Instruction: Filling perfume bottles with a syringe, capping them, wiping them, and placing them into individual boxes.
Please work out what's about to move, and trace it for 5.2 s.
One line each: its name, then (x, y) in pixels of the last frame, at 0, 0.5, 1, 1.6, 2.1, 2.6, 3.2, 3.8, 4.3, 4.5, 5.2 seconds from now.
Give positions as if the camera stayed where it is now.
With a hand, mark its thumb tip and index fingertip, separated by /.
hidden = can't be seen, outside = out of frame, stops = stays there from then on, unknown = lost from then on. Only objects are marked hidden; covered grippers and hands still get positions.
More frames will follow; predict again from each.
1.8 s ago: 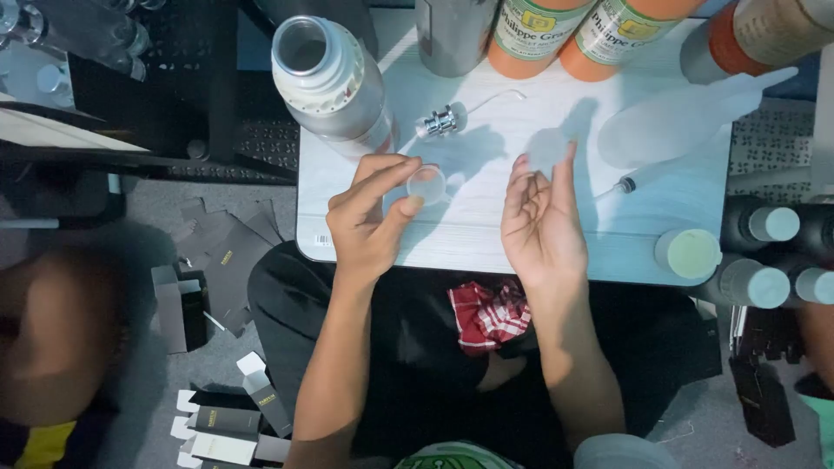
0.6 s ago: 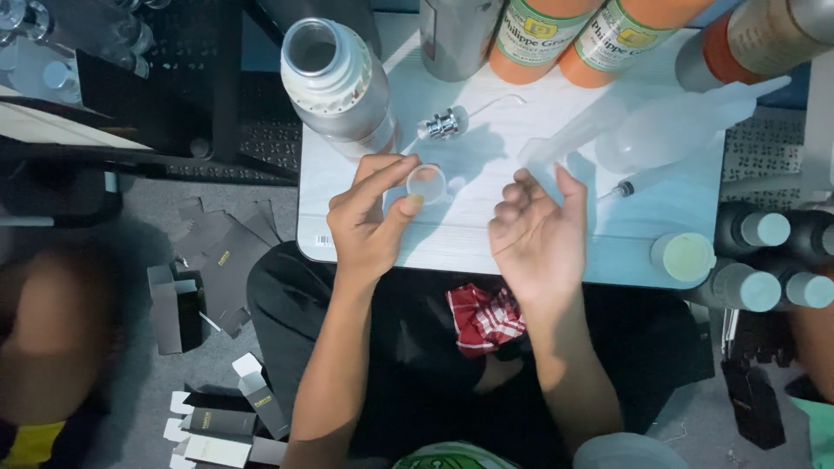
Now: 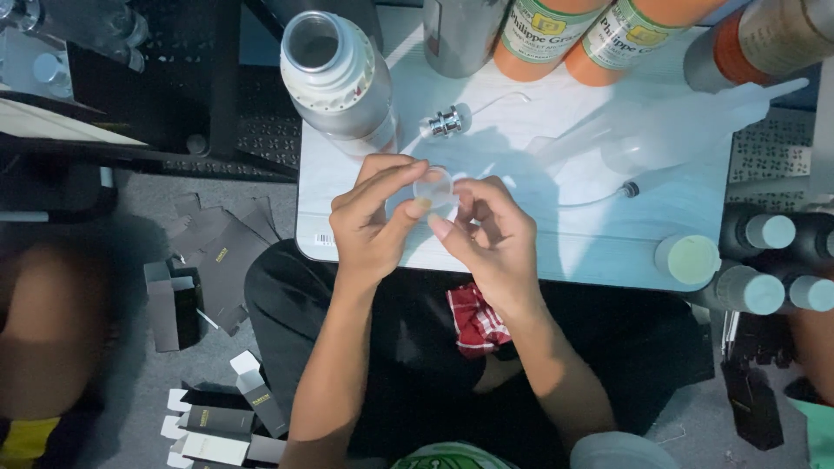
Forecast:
small clear plastic funnel: (434, 188) (431, 190) (425, 189) (483, 250) (569, 220) (578, 201) (583, 193) stops
silver spray pump with dip tube: (444, 122) (444, 122) (444, 122) (444, 122) (444, 122) (444, 122) (444, 122) (454, 125) (448, 161) (457, 176) (467, 182)
left hand: (430, 201)/(428, 162) (428, 202)/(425, 165) (425, 204)/(420, 165) (499, 276)/(486, 235) (592, 251)/(603, 236) (594, 248)/(595, 232) (457, 220)/(415, 190) (449, 216)/(403, 193) (455, 228)/(450, 230) (461, 231)/(448, 216) (481, 242)/(471, 210)
right hand: (433, 221)/(450, 196) (444, 219)/(467, 207) (445, 216)/(457, 217) (531, 270)/(526, 248) (623, 255)/(626, 244) (632, 236)/(647, 218) (511, 254)/(511, 235) (467, 155)/(470, 108) (468, 203)/(477, 170) (472, 236)/(487, 204) (490, 217)/(485, 186)

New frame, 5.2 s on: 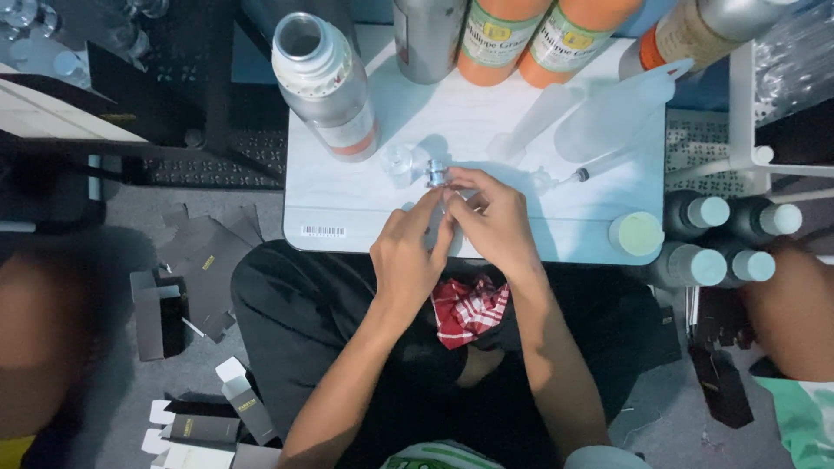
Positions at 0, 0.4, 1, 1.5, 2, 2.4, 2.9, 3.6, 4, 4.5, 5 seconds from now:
silver spray pump with dip tube: (437, 173) (450, 185) (440, 115) (409, 97) (406, 111) (404, 133) (398, 122) (407, 143) (401, 151) (384, 150) (384, 152)
left hand: (447, 216)/(438, 188) (468, 229)/(465, 208) (397, 150)/(385, 104) (382, 137)/(375, 104) (379, 147)/(373, 118) (384, 160)/(377, 140) (375, 154)/(370, 137) (383, 166)/(378, 153) (388, 162)/(372, 144) (373, 145)/(367, 129) (374, 150)/(368, 139)
right hand: (456, 197)/(450, 172) (478, 193)/(458, 176) (445, 130)/(437, 90) (413, 103)/(398, 67) (406, 113)/(389, 88) (402, 131)/(386, 109) (397, 124)/(381, 88) (408, 142)/(391, 119) (397, 156)/(391, 128) (387, 146)/(376, 122) (405, 144)/(377, 128)

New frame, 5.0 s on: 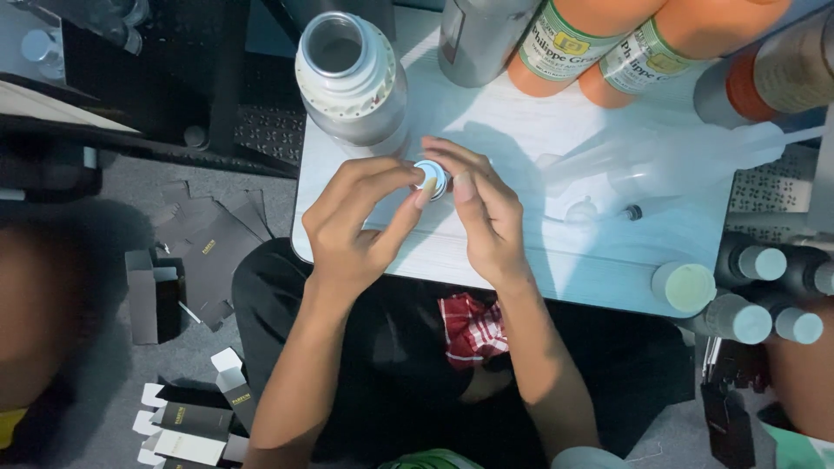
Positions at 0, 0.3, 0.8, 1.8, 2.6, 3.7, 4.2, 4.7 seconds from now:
silver spray pump with dip tube: (430, 179) (432, 178) (430, 190) (495, 233) (488, 237) (479, 240) (522, 277) (514, 270)
clear glass perfume bottle: (433, 191) (433, 194) (428, 210) (509, 260) (502, 261) (484, 281) (503, 305) (495, 300)
left hand: (423, 186)/(419, 175) (445, 192)/(422, 177) (450, 204)/(452, 158) (521, 270)/(520, 197) (529, 278)/(521, 209) (518, 280)/(518, 236) (559, 321)/(566, 284) (544, 317)/(557, 265)
right hand: (460, 179)/(425, 152) (444, 214)/(430, 154) (433, 205)/(425, 175) (495, 270)/(503, 231) (493, 276)/(494, 234) (514, 276)/(468, 290) (535, 236)/(454, 240) (553, 236)/(495, 285)

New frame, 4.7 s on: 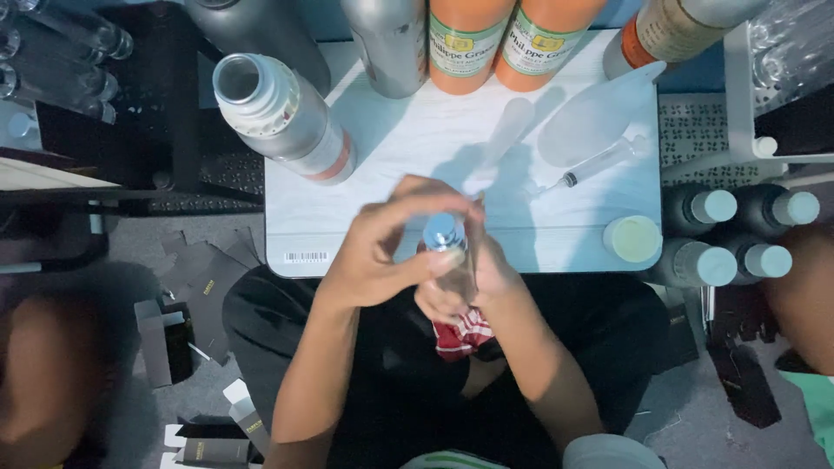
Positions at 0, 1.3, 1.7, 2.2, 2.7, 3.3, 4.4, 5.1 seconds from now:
silver spray pump with dip tube: (444, 233) (444, 252) (422, 210) (426, 194) (436, 186) stops
clear glass perfume bottle: (455, 274) (456, 280) (434, 220) (428, 206) (437, 208) stops
red and white checked cloth: (460, 336) (460, 336) (460, 336) (460, 336) (460, 336) (473, 346) (484, 360) (510, 338)
left hand: (460, 262)/(465, 216) (459, 286)/(466, 242) (441, 233)/(434, 189) (445, 226)/(442, 177) (456, 280)/(431, 264) (475, 347)/(484, 339) (435, 375)/(461, 359) (446, 392)/(461, 333)
right hand: (487, 203)/(441, 254) (463, 229)/(419, 240) (450, 205)/(428, 222) (488, 215)/(470, 174) (537, 278)/(515, 247) (519, 322)/(506, 294) (543, 336)/(532, 324) (543, 337)/(541, 303)

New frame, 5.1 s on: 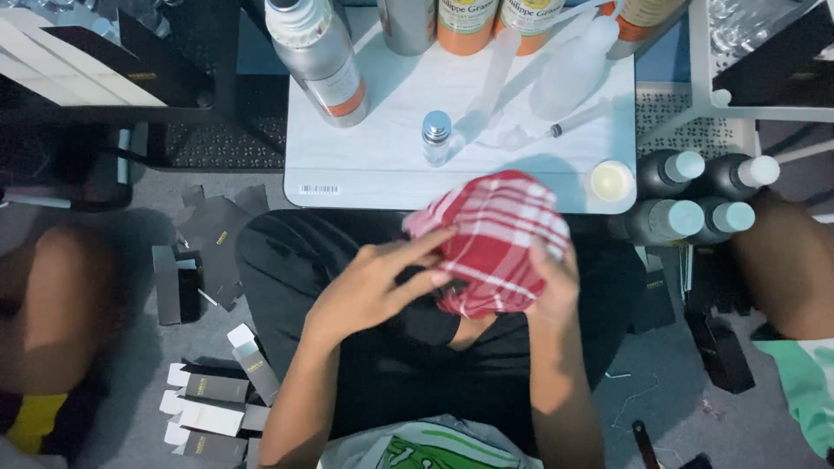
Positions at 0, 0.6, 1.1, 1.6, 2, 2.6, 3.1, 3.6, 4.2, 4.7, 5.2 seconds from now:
silver spray pump with dip tube: (437, 126) (432, 126) (451, 128) (477, 138) (517, 149) (481, 144) (490, 181) (490, 179) (526, 193) (493, 176) (487, 180)
clear glass perfume bottle: (437, 150) (427, 145) (448, 145) hidden hidden hidden (467, 213) (467, 205) (499, 212) (476, 204) (473, 204)
red and white checked cloth: (495, 242) (455, 154) (456, 133) (451, 147) (484, 157) (455, 161) (463, 189) (469, 183) (487, 194) (477, 181) (491, 171)
left hand: (437, 274)/(453, 226) (406, 149)/(414, 113) (389, 159)/(416, 125) (432, 189)/(423, 100) (478, 202)/(456, 138) (466, 183)/(447, 197) (504, 206)/(480, 192) (507, 207)/(493, 157) (512, 234)/(509, 188) (507, 216)/(494, 164) (543, 179)/(515, 146)
right hand: (524, 240)/(523, 213) (450, 192)/(438, 174) (426, 151)/(449, 124) (439, 156)/(457, 129) (490, 157)/(507, 137) (452, 191)/(449, 170) (472, 209)/(459, 173) (510, 203)/(481, 165) (539, 212)/(523, 161) (522, 207)/(501, 166) (500, 201)/(476, 172)

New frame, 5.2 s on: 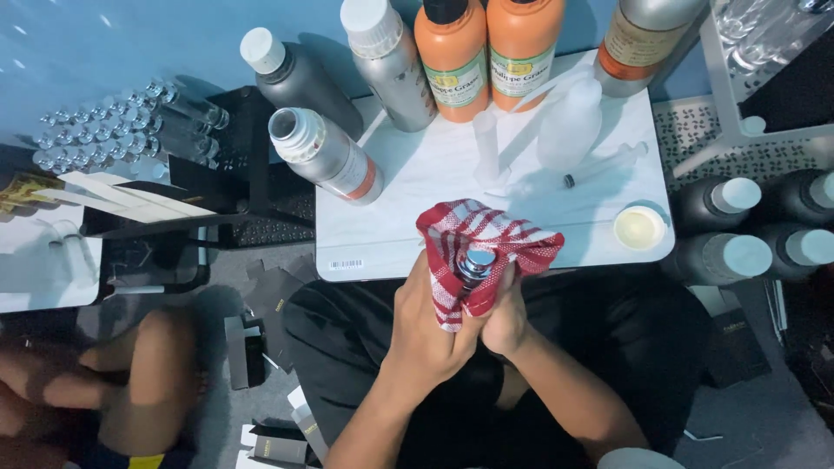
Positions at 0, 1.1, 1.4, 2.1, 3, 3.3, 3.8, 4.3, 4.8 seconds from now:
silver spray pump with dip tube: (478, 261) (455, 267) (482, 265) (380, 243) (484, 240) (477, 214) (495, 180) (507, 195) (526, 235)
clear glass perfume bottle: (470, 281) hidden hidden (414, 252) (470, 271) (463, 253) (494, 223) (492, 244) (497, 262)
red and white checked cloth: (480, 254) (474, 262) (499, 248) (433, 253) (474, 259) (476, 262) (483, 261) (491, 270) (476, 288)
left hand: (496, 290)/(479, 248) (422, 280)/(440, 309) (499, 307)/(484, 261) (405, 256)/(404, 243) (489, 299)/(466, 265) (518, 341)/(432, 237) (439, 314)/(448, 264) (447, 306)/(445, 297) (411, 303)/(408, 289)
right hand: (498, 277)/(472, 249) (454, 319)/(452, 280) (485, 295)/(512, 256) (436, 303)/(414, 269) (485, 276)/(444, 226) (495, 260)/(451, 209) (506, 226)/(467, 210) (516, 265)/(460, 248) (492, 273)/(441, 254)

